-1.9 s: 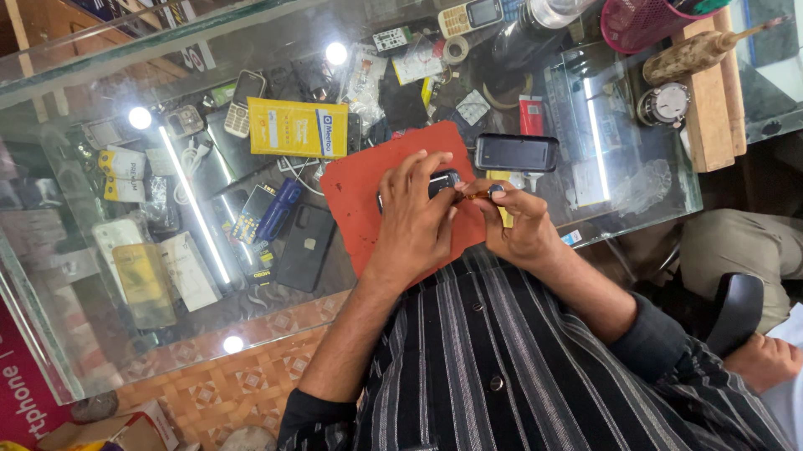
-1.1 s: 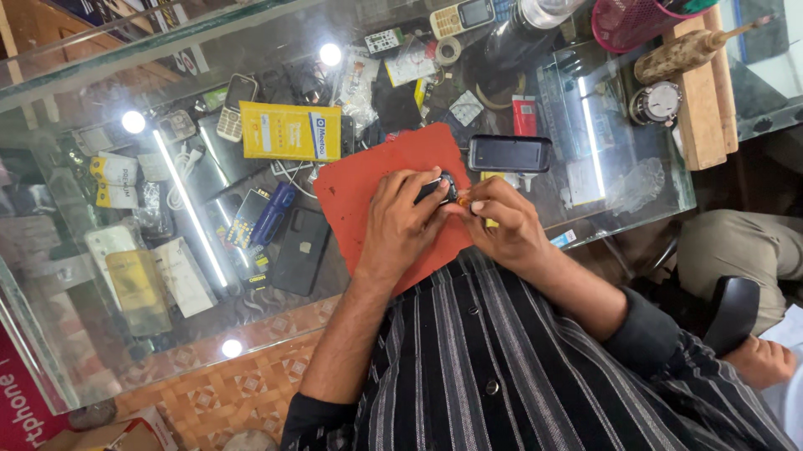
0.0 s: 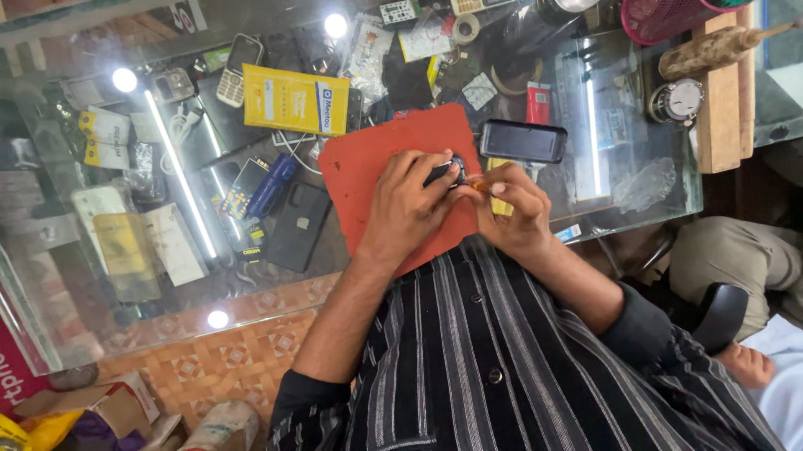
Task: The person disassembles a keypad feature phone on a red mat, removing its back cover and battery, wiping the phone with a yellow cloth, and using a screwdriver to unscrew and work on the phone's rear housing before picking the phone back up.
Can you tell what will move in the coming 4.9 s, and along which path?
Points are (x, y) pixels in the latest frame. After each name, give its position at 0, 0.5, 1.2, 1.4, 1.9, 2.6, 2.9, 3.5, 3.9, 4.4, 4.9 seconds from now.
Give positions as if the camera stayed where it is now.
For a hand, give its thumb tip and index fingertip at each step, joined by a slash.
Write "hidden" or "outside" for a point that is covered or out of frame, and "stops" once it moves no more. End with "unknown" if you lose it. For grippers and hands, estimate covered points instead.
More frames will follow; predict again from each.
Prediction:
black feature phone: (430, 174) (431, 171) (428, 165) (426, 166) (418, 158) (417, 164) stops
small orange screwdriver: (482, 185) (477, 182) (481, 175) (470, 175) (547, 131) (520, 128) (514, 124) (485, 197) (469, 203) (483, 207) (487, 216)
left hand: (457, 196)/(455, 169) (462, 192)/(459, 165) (461, 186)/(456, 160) (460, 187)/(455, 161) (452, 184)/(448, 155) (427, 189)/(420, 182) (435, 193)/(426, 186) (453, 225)/(460, 202) (433, 222)/(431, 212) (432, 224)/(399, 208) (438, 225)/(400, 208)
right hand: (462, 190)/(494, 186) (467, 187)/(495, 184) (465, 174)/(497, 172) (462, 183)/(491, 176) (540, 136)/(551, 119) (522, 131)/(531, 125) (517, 128)/(531, 124) (478, 204)/(475, 197) (457, 214)/(451, 214) (475, 221)/(522, 192) (470, 227)/(519, 217)

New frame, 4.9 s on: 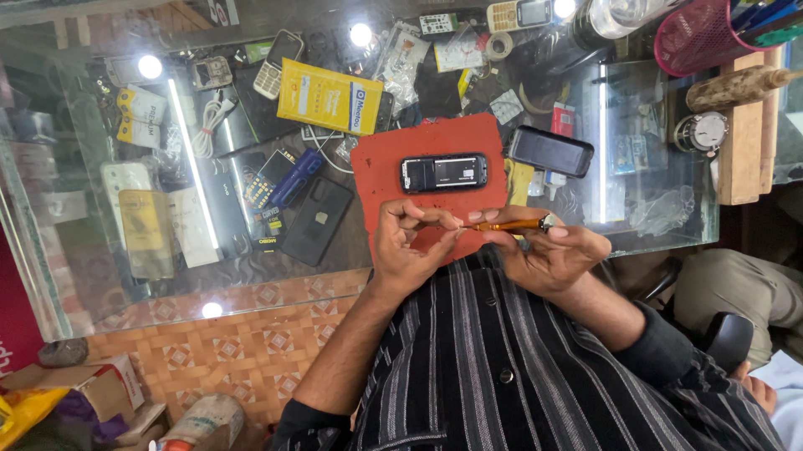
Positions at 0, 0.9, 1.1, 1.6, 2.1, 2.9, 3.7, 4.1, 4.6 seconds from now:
small orange screwdriver: (508, 225) (462, 184) (462, 185) (450, 195) (445, 194) (452, 202) (431, 207) (429, 204) (445, 195)
left hand: (455, 232)/(420, 212) (431, 204)/(428, 181) (431, 208)/(429, 185) (439, 193)/(421, 158) (437, 191)/(417, 159) (434, 192)/(413, 162) (424, 194)/(408, 162) (425, 196)/(401, 166) (429, 193)/(402, 165)
right hand: (489, 236)/(542, 229) (460, 193)/(479, 185) (461, 193)/(479, 185) (453, 203)/(468, 192) (450, 204)/(459, 196) (449, 206)/(461, 204) (443, 216)/(443, 212) (442, 222)/(443, 220) (440, 208)/(456, 203)

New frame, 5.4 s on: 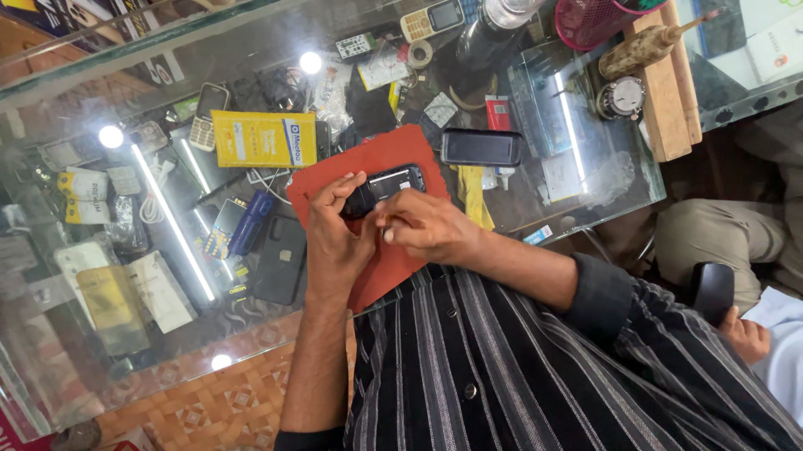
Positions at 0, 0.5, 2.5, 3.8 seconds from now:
black feature phone: (383, 189) (382, 190) (346, 220) (495, 232)
black phone back cover: (481, 148) (481, 148) (481, 148) (502, 226)
left hand: (378, 210)/(348, 186) (384, 210)/(344, 188) (322, 213)/(322, 198) (497, 259)/(507, 250)
right hand: (386, 228)/(387, 232) (393, 224)/(391, 218) (732, 14)/outside (534, 222)/(516, 210)

